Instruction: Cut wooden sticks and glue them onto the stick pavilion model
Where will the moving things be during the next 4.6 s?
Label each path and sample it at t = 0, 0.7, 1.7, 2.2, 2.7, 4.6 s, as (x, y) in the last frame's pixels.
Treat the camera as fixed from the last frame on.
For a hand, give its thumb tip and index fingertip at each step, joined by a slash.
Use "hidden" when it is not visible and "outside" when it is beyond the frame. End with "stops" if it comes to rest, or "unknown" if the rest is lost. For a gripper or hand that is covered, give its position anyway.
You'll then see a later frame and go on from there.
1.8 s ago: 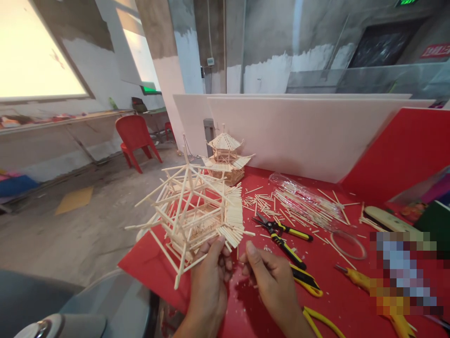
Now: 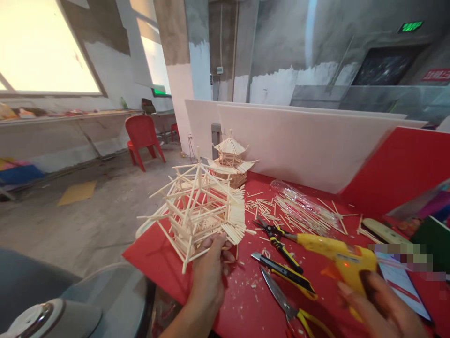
yellow hot glue gun: (345, 260) (249, 232) (251, 233) (252, 233) (267, 247) (380, 307)
right hand: (331, 275)/(330, 265) (252, 241)/(259, 236) (256, 243)/(262, 243) (256, 242)/(261, 235) (270, 259)/(272, 243) (308, 281)/(308, 276)

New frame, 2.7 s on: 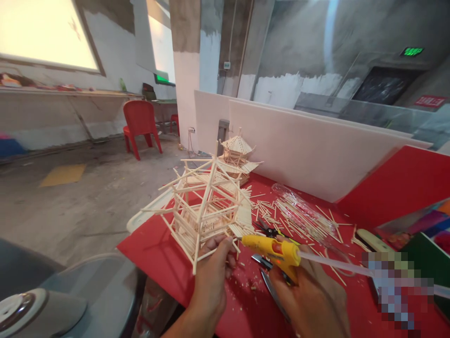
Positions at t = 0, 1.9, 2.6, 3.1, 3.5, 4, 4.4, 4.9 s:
yellow hot glue gun: (276, 251) (372, 316) stops
left hand: (233, 237)/(230, 243) (239, 235)/(233, 242) (240, 233)/(234, 241) (239, 233)/(233, 243) (240, 232)/(234, 243) (241, 231)/(234, 241) (243, 250)/(235, 245) (212, 272)/(204, 262)
right hand: (280, 263)/(282, 247) (314, 287)/(312, 282) (246, 246)/(237, 256) (246, 246)/(237, 256) (246, 247)/(237, 258) (244, 252)/(237, 258) (248, 257)/(244, 251) (234, 248)/(229, 245)

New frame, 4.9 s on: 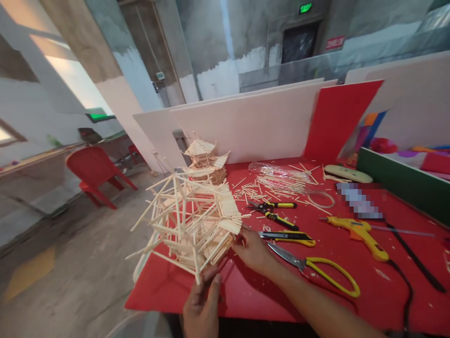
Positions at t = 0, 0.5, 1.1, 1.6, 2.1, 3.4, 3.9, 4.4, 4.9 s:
long wooden stick: (246, 236) (246, 236) (246, 236) (243, 215) (264, 302) (265, 295) (261, 295) (265, 281) (257, 262)
left hand: (221, 276)/(214, 270) (211, 292)/(207, 286) (258, 272)/(259, 287) (256, 267)/(257, 275) (257, 277)/(261, 279) (258, 288)/(256, 278) (260, 292)/(258, 287) (267, 275)/(266, 285) (259, 257)/(258, 266)
right hand: (234, 242)/(229, 242) (233, 262)/(225, 245) (254, 252)/(254, 258) (244, 230)/(247, 225) (282, 312)/(285, 323) (277, 300)/(273, 310) (278, 320)/outside (253, 220)/(251, 212) (257, 201)/(255, 198)

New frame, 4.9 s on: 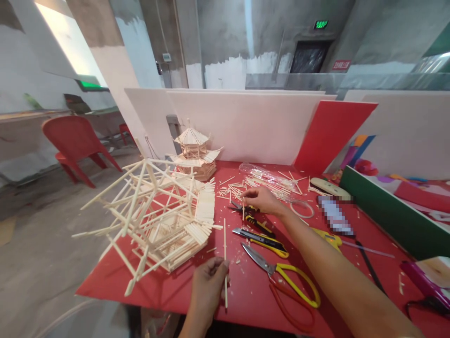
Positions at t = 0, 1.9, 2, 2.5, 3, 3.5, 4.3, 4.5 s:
yellow hot glue gun: (330, 239) (300, 223) (297, 220) (313, 236) stops
black and yellow snips: (250, 215) (250, 215) (250, 215) (250, 215) (250, 216) (249, 215) (260, 216) (260, 215)
long wooden stick: (226, 263) (234, 245) stops
short wooden stick: (243, 208) (186, 255) (185, 255) (192, 254) (190, 258) (187, 258) (190, 250) (192, 249)
left hand: (230, 258)/(228, 267) (199, 270)/(196, 271) (199, 272)/(197, 272) (203, 276)/(199, 267) (199, 272)/(197, 270) (195, 273)/(194, 273) (199, 255)/(197, 264) (202, 252)/(198, 261)
right hand: (240, 202)/(239, 198) (296, 240)/(295, 235) (301, 237)/(300, 234) (266, 233)/(265, 226) (254, 230)/(254, 225) (250, 213)/(251, 208) (272, 215)/(256, 218) (270, 216)/(257, 220)

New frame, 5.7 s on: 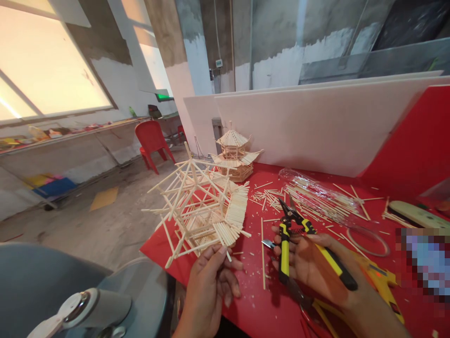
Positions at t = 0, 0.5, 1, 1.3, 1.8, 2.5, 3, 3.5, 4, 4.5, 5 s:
black and yellow snips: (297, 231) (297, 231) (298, 232) (298, 233) (298, 234) (299, 236) (298, 238) (299, 238) (285, 249) (285, 256) (290, 256)
short wooden stick: (223, 242) (223, 242) (223, 242) (223, 243) (223, 242) (223, 243) (223, 243) (223, 244) (222, 251) (229, 258) (242, 291)
left hand: (229, 245)/(227, 258) (231, 246)/(228, 258) (230, 245)/(228, 258) (232, 248)/(228, 255) (232, 248)/(228, 255) (233, 249)/(229, 255) (232, 249)/(227, 257) (233, 250)/(229, 258) (229, 267)/(226, 268) (230, 279)/(228, 277) (225, 276)/(224, 273)
right hand: (307, 237)/(295, 241) (306, 238)/(291, 240) (308, 239)/(290, 240) (307, 240)/(293, 243) (307, 240)/(292, 243) (307, 244)/(296, 248) (307, 245)/(287, 246) (308, 246)/(294, 251) (285, 270)/(283, 249) (289, 270)/(294, 247) (247, 306)/(238, 298)

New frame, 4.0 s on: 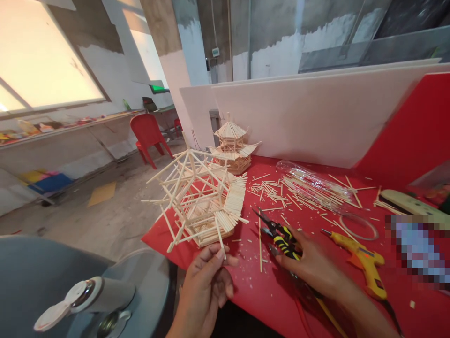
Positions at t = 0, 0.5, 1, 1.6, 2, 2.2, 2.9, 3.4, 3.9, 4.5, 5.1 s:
short wooden stick: (220, 238) (227, 243) (239, 272) (220, 235) stops
left hand: (227, 251)/(224, 253) (227, 262)/(226, 261) (223, 259)/(222, 257) (214, 225)/(214, 235) (214, 220)/(213, 228) stops
right hand: (279, 254)/(278, 235) (283, 254)/(288, 234) (244, 284)/(235, 278) (224, 242)/(224, 241) (223, 241)/(223, 242) (223, 241)/(221, 242) (224, 236)/(220, 251) stops

